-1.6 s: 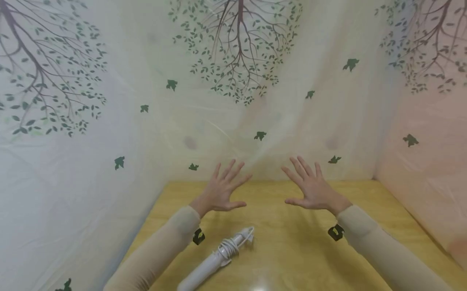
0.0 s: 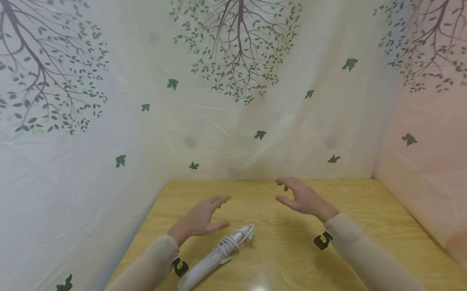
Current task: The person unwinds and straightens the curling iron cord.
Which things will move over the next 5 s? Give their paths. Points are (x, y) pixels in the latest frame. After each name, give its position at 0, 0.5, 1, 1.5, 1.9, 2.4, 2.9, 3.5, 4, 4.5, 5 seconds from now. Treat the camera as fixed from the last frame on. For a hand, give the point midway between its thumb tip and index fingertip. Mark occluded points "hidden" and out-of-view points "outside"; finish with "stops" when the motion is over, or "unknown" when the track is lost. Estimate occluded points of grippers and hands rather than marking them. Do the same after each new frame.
white curling iron with cord: (219, 255) (219, 255) (219, 255) (219, 255) (219, 254) (219, 254) (220, 252) (224, 242) (232, 229) (242, 219) (249, 209)
left hand: (230, 210) (218, 238) (214, 253) (214, 260) (214, 263) (212, 262) (213, 261) (216, 249) (223, 235) (232, 223) (239, 215)
right hand: (276, 190) (267, 202) (258, 216) (253, 225) (252, 230) (253, 234) (253, 232) (259, 224) (271, 216) (283, 209) (290, 201)

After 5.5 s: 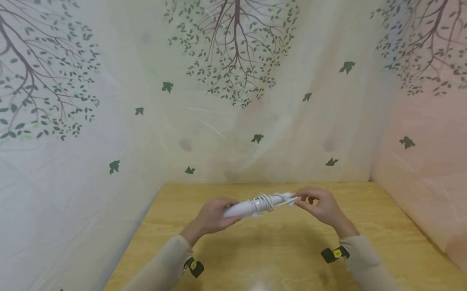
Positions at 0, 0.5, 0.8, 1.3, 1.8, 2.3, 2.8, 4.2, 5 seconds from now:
white curling iron with cord: (252, 207) (255, 198) (254, 196) (252, 195) (251, 195) stops
left hand: (241, 212) (245, 204) (245, 201) (243, 199) (242, 199) stops
right hand: (296, 200) (299, 193) (300, 190) (297, 193) (296, 193) (296, 194) (297, 195) (296, 189) (295, 190)

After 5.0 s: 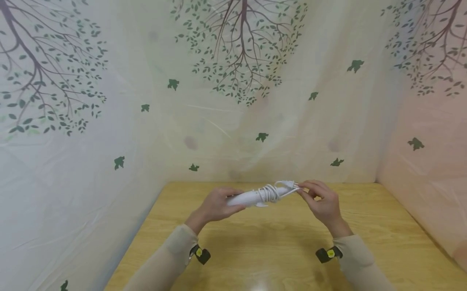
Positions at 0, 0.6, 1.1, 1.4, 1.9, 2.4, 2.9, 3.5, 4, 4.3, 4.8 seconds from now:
white curling iron with cord: (255, 197) (255, 200) (256, 200) (255, 200) (256, 202) (257, 203) (257, 204) (257, 204) (259, 207) (257, 203) (255, 198)
right hand: (300, 190) (299, 185) (293, 188) (293, 190) (293, 192) (294, 193) (294, 194) (293, 193) (290, 192) (290, 192) (293, 189)

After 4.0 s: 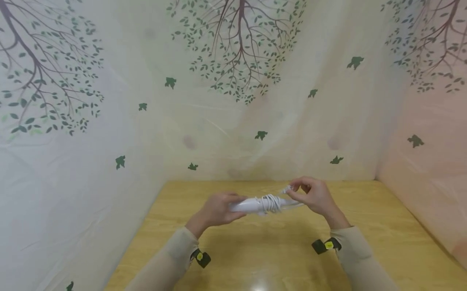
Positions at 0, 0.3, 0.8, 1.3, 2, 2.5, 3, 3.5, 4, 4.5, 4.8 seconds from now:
white curling iron with cord: (258, 205) (255, 201) (254, 197) (253, 200) (249, 191) (246, 186) (246, 185) (245, 185) (245, 185) (243, 185) (241, 187)
left hand: (247, 208) (245, 205) (244, 201) (243, 203) (239, 196) (237, 191) (236, 191) stops
right hand: (289, 190) (288, 190) (291, 187) (294, 184) (295, 185) (283, 194) (274, 195) (266, 198) (267, 199) (275, 199) (281, 196)

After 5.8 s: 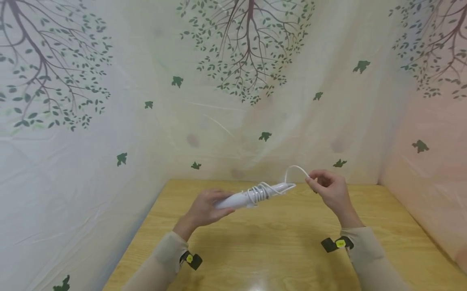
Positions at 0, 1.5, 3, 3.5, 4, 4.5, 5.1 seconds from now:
white curling iron with cord: (245, 198) (238, 189) (242, 203) (240, 202) (238, 195) (240, 194) (242, 193)
left hand: (236, 203) (228, 195) (230, 207) (230, 206) (228, 201) (231, 199) (232, 197)
right hand: (308, 179) (299, 218) (315, 171) (314, 184) (309, 210) (308, 221) (291, 207)

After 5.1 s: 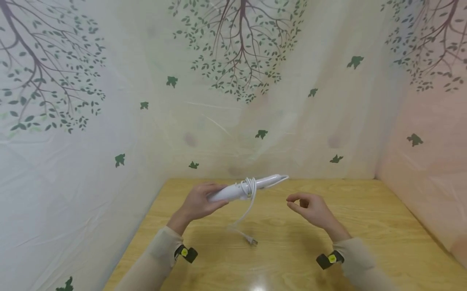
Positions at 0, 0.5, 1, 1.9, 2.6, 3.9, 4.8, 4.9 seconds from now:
right hand: (288, 203) (262, 204) (251, 204) (262, 199) (273, 190) (294, 178) (285, 202) (284, 205)

